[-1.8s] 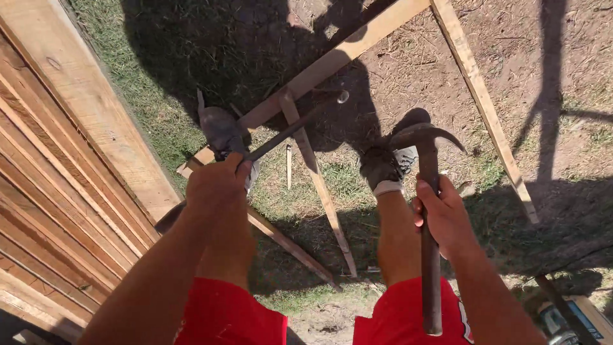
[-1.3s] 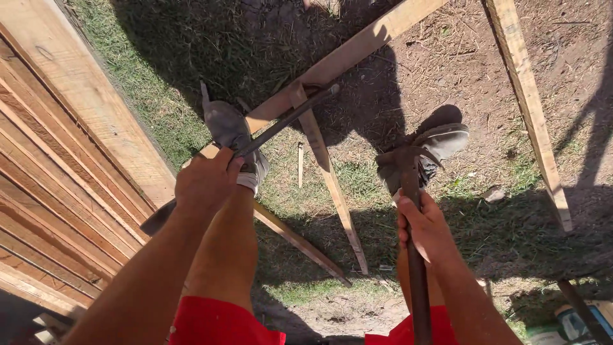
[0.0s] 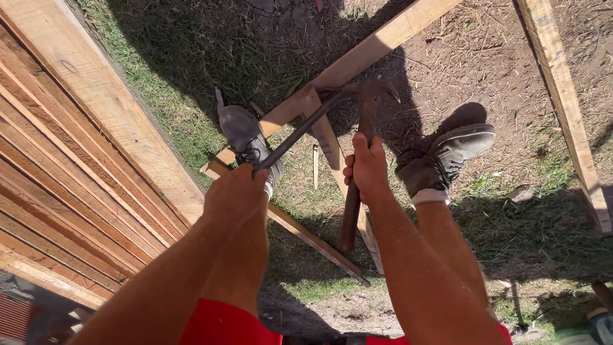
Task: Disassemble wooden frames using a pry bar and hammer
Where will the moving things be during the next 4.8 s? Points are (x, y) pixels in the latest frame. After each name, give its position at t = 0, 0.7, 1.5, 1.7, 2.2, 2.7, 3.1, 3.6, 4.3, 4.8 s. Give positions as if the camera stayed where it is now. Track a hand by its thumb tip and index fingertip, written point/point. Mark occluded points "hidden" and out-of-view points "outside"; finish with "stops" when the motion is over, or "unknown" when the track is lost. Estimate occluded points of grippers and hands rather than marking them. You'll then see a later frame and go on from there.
dark steel pry bar: (278, 153) (347, 180) (294, 177) (314, 173) (279, 161) (279, 173) (299, 173) (289, 174) (284, 174) (299, 174)
claw hammer: (361, 158) (400, 197) (429, 219) (457, 220) (490, 227) (445, 200) (395, 183) (447, 202) (463, 122) (361, 64)
left hand: (263, 171)/(250, 172) (365, 200)/(362, 185) (282, 193)/(288, 181) (304, 188)/(309, 176) (259, 179)/(263, 167) (258, 187)/(271, 174) (283, 189)/(292, 176) (272, 188)/(283, 173) (273, 196)/(289, 183) (293, 194)/(307, 180)
right hand: (358, 135)/(354, 143) (394, 168)/(387, 178) (420, 192)/(413, 199) (450, 192)/(439, 200) (484, 197)/(469, 203) (437, 169)/(427, 178) (385, 154)/(379, 163) (441, 172)/(431, 180) (454, 93)/(445, 105) (350, 59)/(359, 59)

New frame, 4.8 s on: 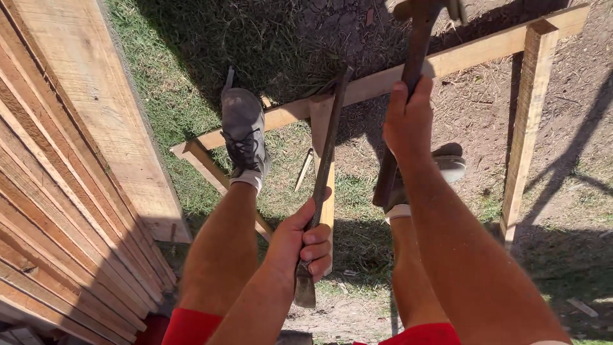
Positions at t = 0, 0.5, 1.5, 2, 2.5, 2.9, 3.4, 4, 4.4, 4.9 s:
dark steel pry bar: (323, 182) (322, 179) (406, 136) (278, 169) (262, 154) (243, 142) (272, 129) (270, 143) (267, 151) (285, 161)
claw hammer: (407, 91) (375, 115) (458, 157) (412, 204) (406, 212) (437, 229) (432, 235) (466, 216) (463, 211) (433, 209)
left hand: (315, 201)/(329, 189) (315, 201)/(331, 193) (433, 138)/(436, 139) (257, 186)/(276, 189) (239, 170)/(234, 208) (202, 177)/(192, 192) (232, 171)/(211, 185) (231, 190)/(208, 199) (234, 185)/(203, 199) (259, 198)/(230, 215)
right hand: (400, 84)/(403, 86) (362, 106)/(370, 112) (449, 158)/(433, 162) (408, 181)/(399, 185) (402, 192)/(393, 195) (432, 208)/(424, 212) (428, 215)/(415, 218) (464, 199)/(448, 197) (465, 195)/(445, 192) (431, 192)/(421, 193)

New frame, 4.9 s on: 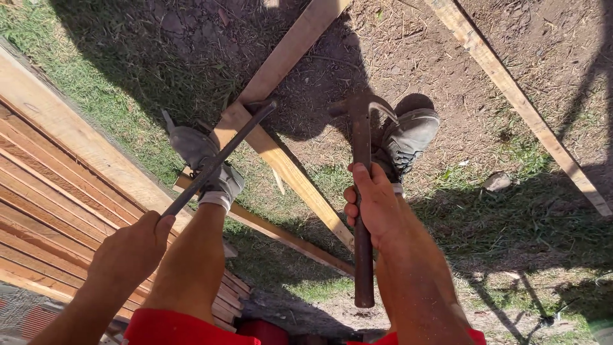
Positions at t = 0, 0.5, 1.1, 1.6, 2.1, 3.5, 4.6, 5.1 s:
dark steel pry bar: (203, 177) (200, 169) (207, 172) (210, 171) (207, 186) (226, 211) (215, 192) (219, 190)
claw hammer: (362, 187) (380, 145) (393, 104) (323, 133) (331, 156) (326, 139) stops
left hand: (169, 218)/(157, 237) (170, 213)/(159, 235) (174, 212)/(164, 238) (175, 217)/(164, 235) (188, 223)/(180, 240) (199, 243)/(217, 226) (178, 222)/(199, 209) (193, 217)/(208, 208)
right hand: (358, 168)/(352, 171) (380, 131)/(371, 133) (399, 81)/(396, 84) (320, 123)/(320, 128) (325, 140)/(329, 136) (239, 165)/(236, 163) (226, 159)/(238, 159) (220, 159)/(244, 148)

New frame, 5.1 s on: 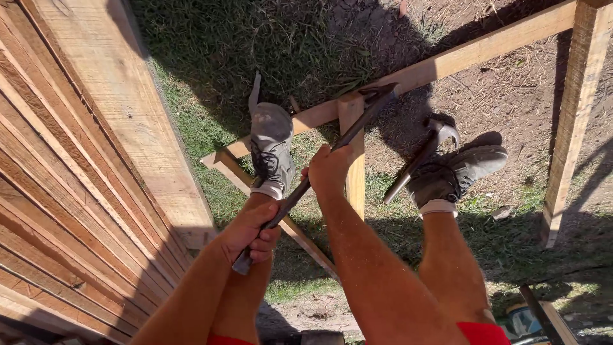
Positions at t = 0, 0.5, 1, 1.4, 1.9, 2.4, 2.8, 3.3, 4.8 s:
dark steel pry bar: (308, 182) (365, 183) (415, 185) (386, 198) (350, 202) (322, 180) (339, 191) (458, 205) (590, 308)
left hand: (276, 208)/(288, 200) (353, 214)/(356, 214) (413, 215)/(423, 219) (383, 230)/(403, 236) (333, 233)/(353, 237) (303, 202)/(308, 203) (326, 213)/(335, 214) (502, 228)/(493, 227) unknown
right hand: (317, 150)/(340, 144) (363, 134)/(364, 141) (390, 135)/(395, 137) (379, 145)/(385, 150) (354, 153)/(361, 154) (340, 140)/(346, 140) (345, 146)/(344, 149) (410, 157)/(415, 157) (583, 311)/(563, 287)

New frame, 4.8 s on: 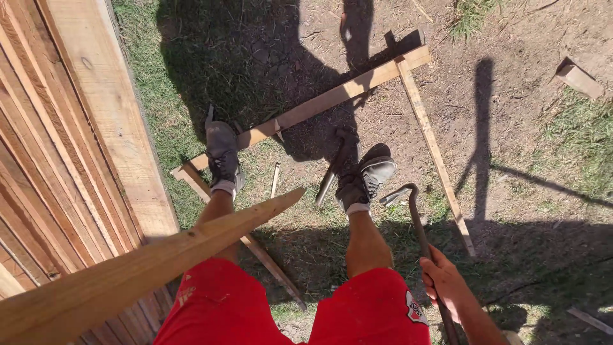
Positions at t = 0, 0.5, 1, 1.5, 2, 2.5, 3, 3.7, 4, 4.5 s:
dark steel pry bar: (428, 259) (417, 249) (431, 206) (311, 182) (257, 190) (328, 135) (356, 104) (376, 101) (388, 94) (392, 91)
claw hammer: (335, 163) (335, 163) (335, 163) (335, 163) (335, 163) (335, 163) (335, 151) (340, 153) (341, 146) (416, 173)
pointed wooden stake: hidden hidden (139, 29) (209, 5) stops
right hand: (421, 260)/(415, 248) (406, 214)/(406, 207) (419, 165)/(417, 163) (314, 169)/(309, 170) (340, 180)/(344, 180) (336, 167)/(338, 167) (318, 157)/(326, 162) (327, 155)/(333, 159) (329, 146)/(338, 145) (406, 155)/(402, 158)

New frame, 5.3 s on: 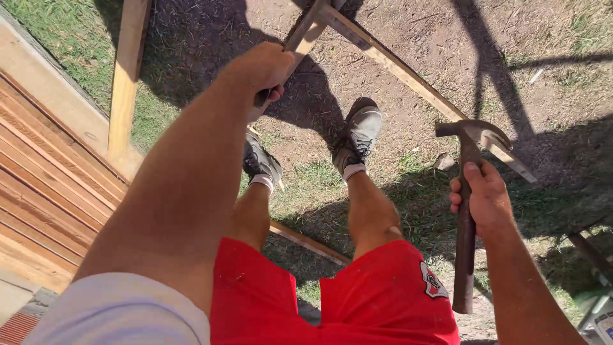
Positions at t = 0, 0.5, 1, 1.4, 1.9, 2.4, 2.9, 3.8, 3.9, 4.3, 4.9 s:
dark steel pry bar: (290, 46) (298, 46) (297, 43) (300, 41) (302, 34) (310, 8) outside (290, 75) (286, 71) (261, 36) (257, 56)
claw hammer: (468, 201) (471, 165) outside outside (424, 24) outside stops
long pointed wooden stake: (426, 93) (426, 93) (426, 93) (426, 93) (426, 93) (426, 93) (426, 93) (426, 93) (426, 93) (426, 93) (387, 52)
left hand: (287, 55)/(286, 67) (288, 65)/(285, 64) (291, 60)/(289, 79) (295, 58)/(292, 77) (297, 53)/(302, 49) (288, 25)/(292, 17) outside (278, 115)/(276, 124) (275, 107)/(275, 116) (243, 44)/(247, 63) (240, 86)/(231, 105)
right hand: (468, 165)/(464, 168) (450, 133)/(441, 133) outside outside outside outside outside (303, 160)/(305, 149) (314, 163)/(318, 153) (332, 139)/(336, 137) (416, 84)/(429, 63)

